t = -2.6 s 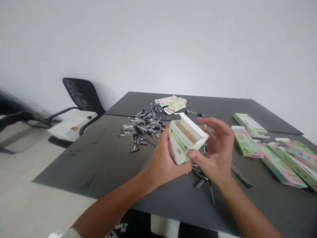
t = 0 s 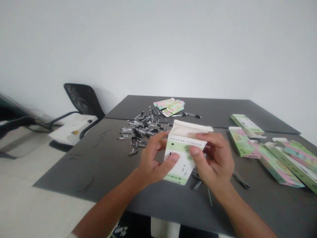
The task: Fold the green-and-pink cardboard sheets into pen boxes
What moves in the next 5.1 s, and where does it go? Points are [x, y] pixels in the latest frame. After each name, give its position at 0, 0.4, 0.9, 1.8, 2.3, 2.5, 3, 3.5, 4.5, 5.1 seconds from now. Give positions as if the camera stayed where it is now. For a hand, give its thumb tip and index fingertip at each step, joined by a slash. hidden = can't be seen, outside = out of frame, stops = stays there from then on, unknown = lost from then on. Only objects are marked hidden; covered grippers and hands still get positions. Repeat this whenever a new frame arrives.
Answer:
green-and-white cardboard pen box: [183, 152] [174, 158] [177, 160] [175, 156] [173, 159] [172, 162] [172, 167] [171, 168] [169, 165] [170, 168]
left hand: [176, 158]/[173, 138] [179, 162]/[170, 140] [179, 157]/[177, 144] [181, 155]/[169, 136] [182, 155]/[166, 136] [182, 154]/[167, 136] [183, 161]/[174, 140] [184, 159]/[173, 140] [168, 150]/[191, 168] [166, 161]/[193, 175]
right hand: [189, 149]/[193, 139] [181, 155]/[186, 144] [194, 149]/[191, 131] [186, 141]/[183, 132] [184, 146]/[178, 137] [183, 148]/[178, 139] [181, 155]/[174, 133] [181, 157]/[174, 134] [184, 152]/[183, 136] [183, 159]/[182, 147]

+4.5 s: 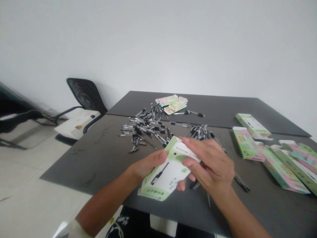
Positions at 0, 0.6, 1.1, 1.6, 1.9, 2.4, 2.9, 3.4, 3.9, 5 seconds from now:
green-and-white cardboard pen box: [167, 171] [168, 175] [170, 177] [167, 174] [169, 174] [165, 183] [287, 116] [274, 138] [271, 134] [271, 134]
left hand: [167, 154]/[191, 172] [164, 165]/[192, 179] unknown
right hand: [184, 155]/[183, 140] [183, 163]/[182, 152] [182, 184]/[199, 153] [184, 174]/[183, 157] [206, 166]/[190, 125] [195, 167]/[193, 135] outside [292, 152]/[282, 143] [255, 156]/[258, 162] [174, 107]/[174, 103]

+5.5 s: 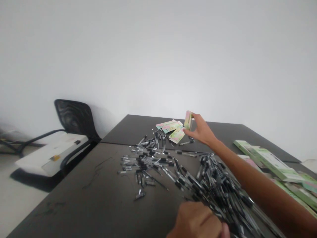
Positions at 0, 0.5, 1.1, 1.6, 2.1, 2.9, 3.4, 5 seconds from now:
green-and-pink cardboard pen box: [188, 121] [213, 179] [227, 205] [238, 219] [235, 216] [234, 199] [214, 193] [232, 218]
left hand: [222, 227]/[216, 237] [224, 221]/[203, 176] [226, 219]/[220, 201] outside/[233, 221] [237, 234]/[231, 210] outside/[219, 183] [221, 216]/[196, 184] unknown
right hand: [184, 130]/[187, 114] [204, 209]/[201, 173] [238, 183]/[213, 165] [244, 192]/[202, 165] [242, 181]/[204, 166] [244, 234]/[208, 167] [227, 232]/[251, 202] outside/[236, 225]

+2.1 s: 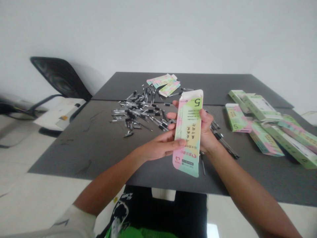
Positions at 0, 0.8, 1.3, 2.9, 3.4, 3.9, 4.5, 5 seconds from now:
green-and-pink cardboard pen box: [188, 133] [194, 118] [175, 116] [172, 124] [174, 123] [176, 124] stops
left hand: [187, 143]/[193, 134] [196, 153]/[188, 117] [185, 139]/[170, 121] unknown
right hand: [200, 106]/[176, 103] [185, 138]/[178, 103] [176, 140]/[198, 117] [175, 145]/[182, 134] [179, 139]/[187, 129] [186, 126]/[195, 109] [183, 121]/[181, 116] [185, 120]/[179, 112]

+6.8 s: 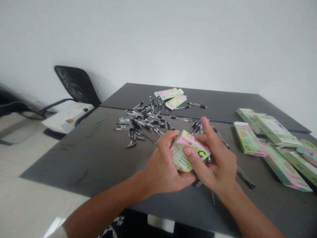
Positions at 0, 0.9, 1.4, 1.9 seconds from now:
green-and-pink cardboard pen box: [189, 151] [200, 140] outside outside
left hand: [192, 167]/[178, 134] [185, 149]/[171, 131] [188, 153]/[181, 135] [184, 151]/[181, 136]
right hand: [187, 148]/[193, 122] [186, 144]/[189, 138] outside [295, 124]/[299, 121]

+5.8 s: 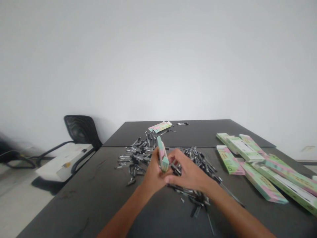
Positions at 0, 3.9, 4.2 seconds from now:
right hand: [166, 169]/[170, 160] [183, 127]/[183, 126] [186, 129]/[185, 128]

